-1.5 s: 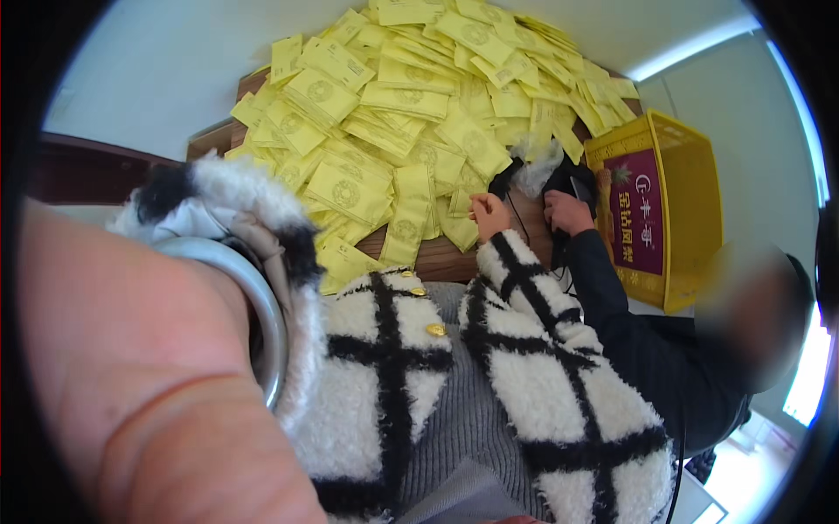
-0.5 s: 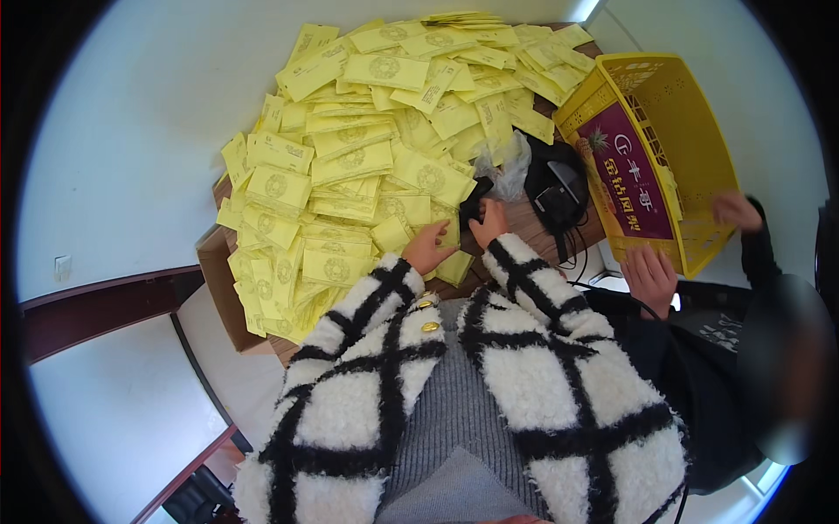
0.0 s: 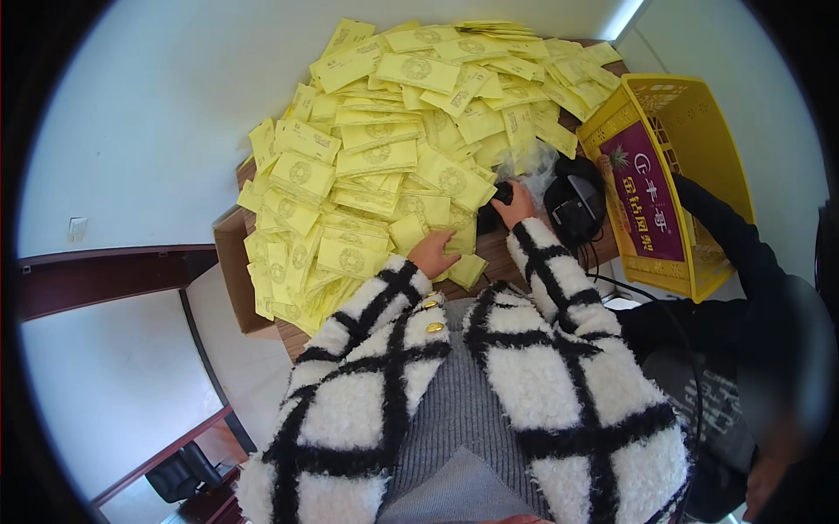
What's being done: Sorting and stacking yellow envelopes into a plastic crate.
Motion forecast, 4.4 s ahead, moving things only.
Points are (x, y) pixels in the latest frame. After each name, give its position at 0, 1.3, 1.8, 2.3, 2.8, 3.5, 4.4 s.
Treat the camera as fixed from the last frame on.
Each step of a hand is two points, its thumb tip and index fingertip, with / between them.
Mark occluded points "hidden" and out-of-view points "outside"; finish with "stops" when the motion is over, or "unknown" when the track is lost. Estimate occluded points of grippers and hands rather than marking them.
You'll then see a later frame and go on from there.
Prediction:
black wrist camera with strap: (497, 202) (429, 267) (416, 280) (421, 286) (412, 272) (403, 274) (442, 250)
left hand: (457, 258)/(453, 230) (465, 258)/(447, 219) (448, 269)/(442, 250) (436, 265)/(451, 258) (442, 253)/(450, 244) (448, 259)/(443, 247) (460, 231)/(456, 234)
right hand: (494, 199)/(509, 180) (489, 208)/(471, 216) (476, 230)/(465, 225) (468, 248)/(460, 240) (468, 261)/(457, 247) (468, 259)/(451, 238) (454, 226)/(444, 185)

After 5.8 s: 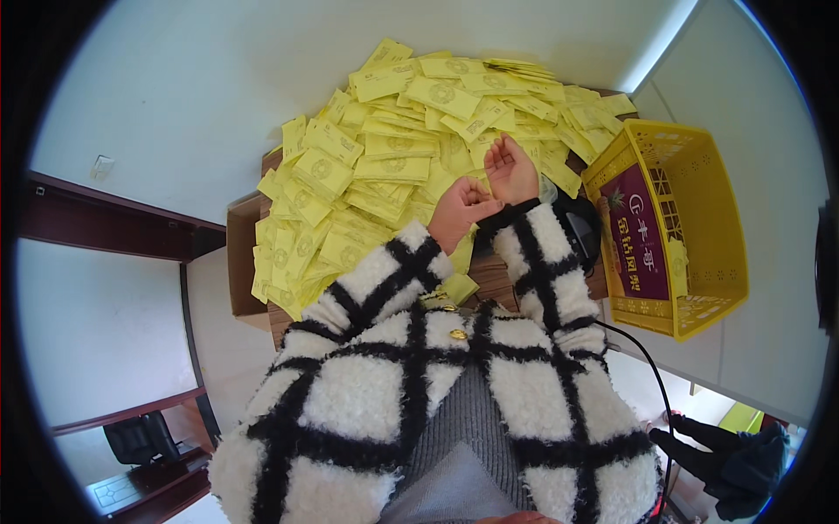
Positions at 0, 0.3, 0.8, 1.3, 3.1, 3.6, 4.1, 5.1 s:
black wrist camera with strap: (489, 225) (485, 212) (494, 186) (501, 178) (520, 228) (498, 235) (502, 246) (510, 265)
left hand: (494, 198)/(490, 194) (492, 180)/(504, 179) (506, 169)/(517, 172) (519, 166)/(532, 172) (514, 227)/(517, 168) (518, 218)/(520, 217) (520, 229)/(527, 232) (511, 249)/(517, 261)
right hand: (509, 139)/(503, 135) (508, 134)/(502, 128) (514, 101)/(512, 97) (522, 94)/(518, 93) (512, 150)/(508, 149) (517, 141)/(510, 140) (482, 147)/(483, 144) (529, 173)/(525, 172)

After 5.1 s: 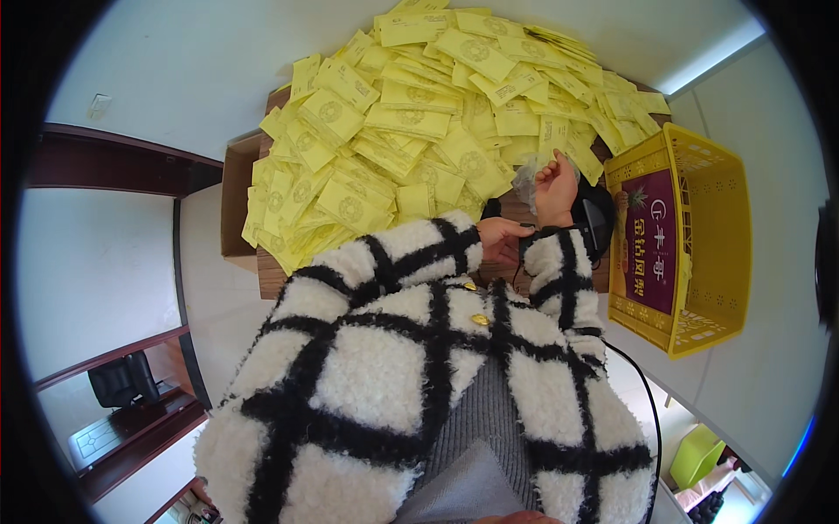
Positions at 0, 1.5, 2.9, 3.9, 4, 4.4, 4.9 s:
black wrist camera with strap: (492, 210) (520, 209) (490, 187) (482, 180) (468, 174) (470, 183) (469, 190)
left hand: (531, 230)/(533, 242) (448, 214)/(451, 216) (495, 201)/(484, 174) (473, 164)/(474, 161) (461, 154)/(469, 154) (462, 164)/(480, 171) (470, 161)/(481, 175)
right hand: (560, 154)/(556, 152) (527, 205)/(529, 197) (511, 192)/(511, 175) (480, 169)/(488, 162) (495, 148)/(492, 149) (476, 193)/(476, 170) (473, 205)/(475, 182)

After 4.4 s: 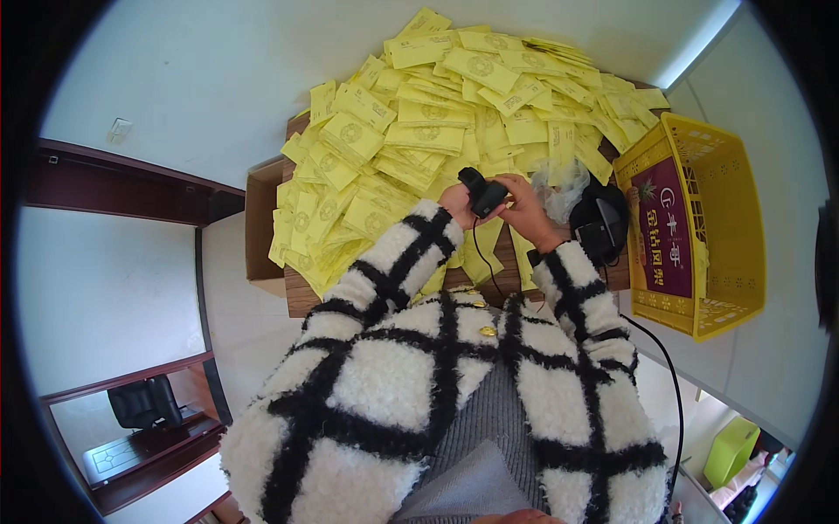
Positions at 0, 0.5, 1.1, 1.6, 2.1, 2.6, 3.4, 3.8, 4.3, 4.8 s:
black wrist camera with strap: (485, 195) (483, 201) (474, 195) (478, 175) (491, 140) (517, 21) (503, 54) (489, 77) (461, 96) (473, 121)
left hand: (478, 179)/(497, 184) (485, 175)/(497, 188) (457, 161)/(475, 168) (459, 128)/(467, 110) (518, 82)/(496, 56) outside (526, 8)/outside (513, 38)/(511, 15) (465, 52)/(461, 36) (484, 79)/(475, 58)
right hand: (494, 206)/(491, 183) (490, 217)/(490, 194) (481, 210)/(486, 193) (474, 199)/(472, 182) (489, 170)/(489, 151) (503, 49)/(498, 45) (499, 75)/(475, 79) (453, 86)/(424, 93) (422, 130)/(392, 140) (481, 113)/(491, 94)

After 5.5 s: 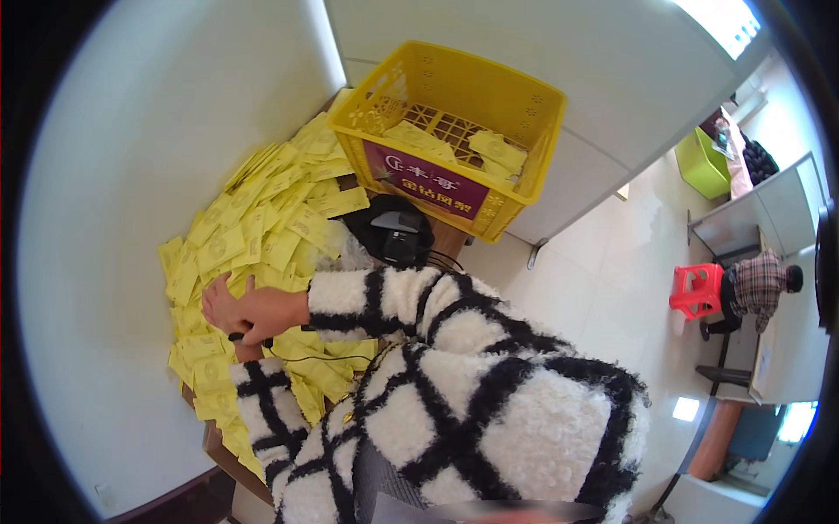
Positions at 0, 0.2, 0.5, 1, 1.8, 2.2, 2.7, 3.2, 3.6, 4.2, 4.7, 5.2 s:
black wrist camera with strap: (249, 339) (249, 350) hidden hidden hidden (235, 306) (255, 312) (269, 312) (280, 311) (299, 316) hidden hidden
yellow envelope: (356, 339) (356, 339) (356, 339) (356, 339) (356, 339) (356, 339) (356, 339) (356, 339) (356, 339) (356, 339) (356, 339) (370, 285)
left hand: (247, 287)/(224, 277) (249, 289)/(229, 284) (287, 283)/(273, 276) (256, 290)/(251, 287) (218, 262)/(221, 260) (184, 237)/(187, 237) (205, 227)/(207, 228) (223, 242)/(217, 244) (228, 258)/(231, 258) (231, 258)/(234, 252) (253, 274)/(255, 272) (275, 306)/(278, 306)
right hand: (245, 346)/(251, 332) (258, 356)/(261, 346) (255, 313)/(251, 299) (257, 356)/(254, 347) (232, 309)/(231, 297) (227, 294)/(236, 278) (243, 304)/(246, 307) (252, 315)/(257, 323) (274, 290)/(275, 294) (284, 300)/(285, 312) (317, 258)/(324, 264) (380, 287)/(380, 258)

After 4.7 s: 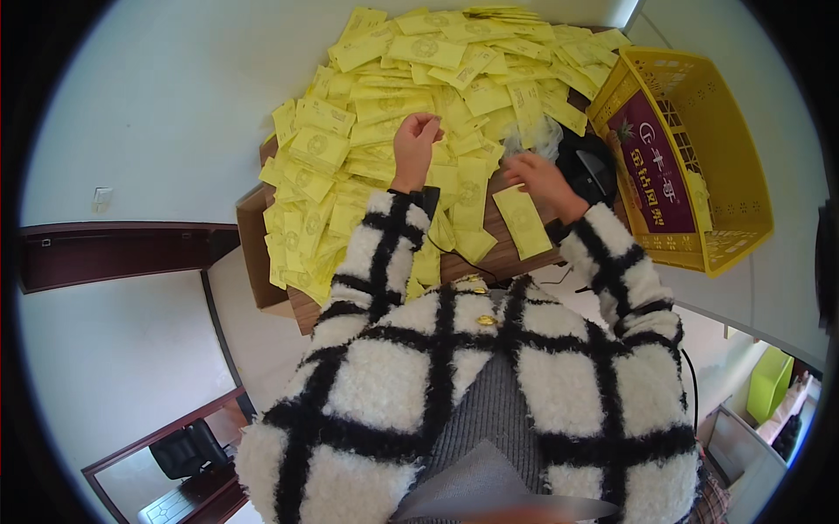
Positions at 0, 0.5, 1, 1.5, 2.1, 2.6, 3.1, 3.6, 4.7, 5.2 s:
yellow envelope: (522, 221) (519, 220) (504, 215) (510, 205) stops
bunch of yellow envelopes: (667, 142) (667, 142) (667, 142) (667, 142) (667, 142) (667, 142) (675, 149) (662, 153) (517, 55) (371, 76)
left hand: (434, 119)/(436, 119) (421, 163)/(423, 165) (459, 193)/(457, 196) (480, 244)/(479, 245) (479, 236)/(478, 229) (454, 246)/(458, 250) (443, 252)/(445, 256) (437, 245)/(439, 251) (395, 196)/(387, 188) (402, 163)/(330, 145)
right hand: (511, 161)/(505, 169) (518, 225)/(537, 202) (496, 197)/(504, 186) (581, 117)/(577, 113) (733, 105)/(730, 116) (696, 193)/(702, 188) (651, 196)/(671, 164) (627, 174)/(651, 154) (552, 63)/(540, 47) (389, 71)/(400, 57)

